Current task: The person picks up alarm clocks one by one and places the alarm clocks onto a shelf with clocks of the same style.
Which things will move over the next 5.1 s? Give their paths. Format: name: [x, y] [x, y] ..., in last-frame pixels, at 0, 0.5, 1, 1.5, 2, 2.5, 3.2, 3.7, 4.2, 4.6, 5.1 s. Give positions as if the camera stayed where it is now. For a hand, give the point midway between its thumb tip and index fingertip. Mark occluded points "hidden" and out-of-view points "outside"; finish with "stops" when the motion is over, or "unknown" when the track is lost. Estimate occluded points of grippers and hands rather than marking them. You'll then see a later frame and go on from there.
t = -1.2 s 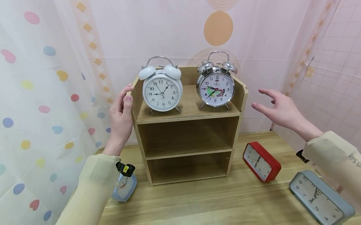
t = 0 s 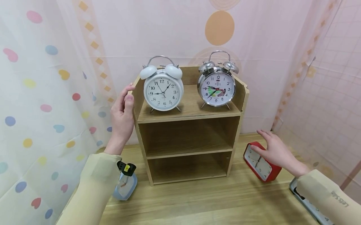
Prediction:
right hand: [245, 138] [247, 149] [250, 153] [253, 159] [254, 159] [254, 159] [254, 160] [251, 159] [252, 157] stops

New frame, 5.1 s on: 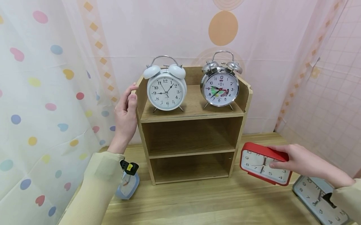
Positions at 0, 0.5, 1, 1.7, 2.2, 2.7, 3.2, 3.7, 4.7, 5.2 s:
red rectangular alarm clock: [266, 164] [264, 164] [256, 164] [236, 159] [225, 157] [217, 153] [210, 149] [199, 145] [180, 142] [179, 141]
right hand: [257, 157] [255, 157] [249, 158] [229, 154] [220, 151] [211, 148] [205, 145] [194, 141] [176, 137] [173, 136]

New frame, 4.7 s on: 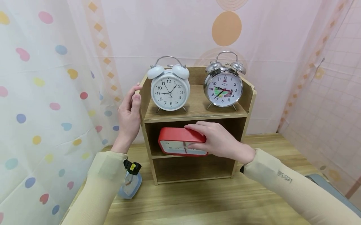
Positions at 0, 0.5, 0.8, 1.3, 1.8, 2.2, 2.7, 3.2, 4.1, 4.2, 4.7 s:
red rectangular alarm clock: [183, 142] [182, 141] [182, 141] [183, 141] [183, 140] [183, 140] [182, 139] [181, 139] [175, 138] stops
right hand: [179, 137] [176, 137] [176, 137] [177, 136] [177, 134] [178, 136] [176, 135] [175, 134] [170, 133] stops

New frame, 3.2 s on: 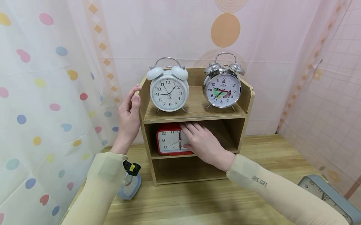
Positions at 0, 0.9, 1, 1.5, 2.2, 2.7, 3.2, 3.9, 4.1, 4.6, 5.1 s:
red rectangular alarm clock: [180, 140] [174, 139] [174, 139] stops
right hand: [174, 135] [169, 134] [168, 134] [167, 134] [166, 134] [167, 135] [170, 142] [189, 147] [197, 146] [216, 145] [235, 144]

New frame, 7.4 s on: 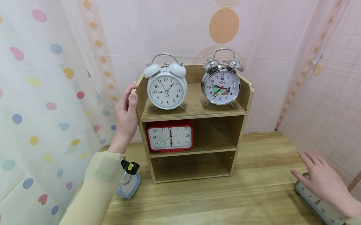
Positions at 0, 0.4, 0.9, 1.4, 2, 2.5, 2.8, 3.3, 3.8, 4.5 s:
gray-blue rectangular alarm clock: [324, 201] [324, 201] [323, 200] [323, 200] [306, 194] [298, 191] [292, 188] [277, 181] [263, 173] [241, 161]
right hand: [285, 161] [292, 167] [298, 176] [304, 180] [285, 174] [275, 171] [269, 170] [254, 165] [242, 161] [224, 152]

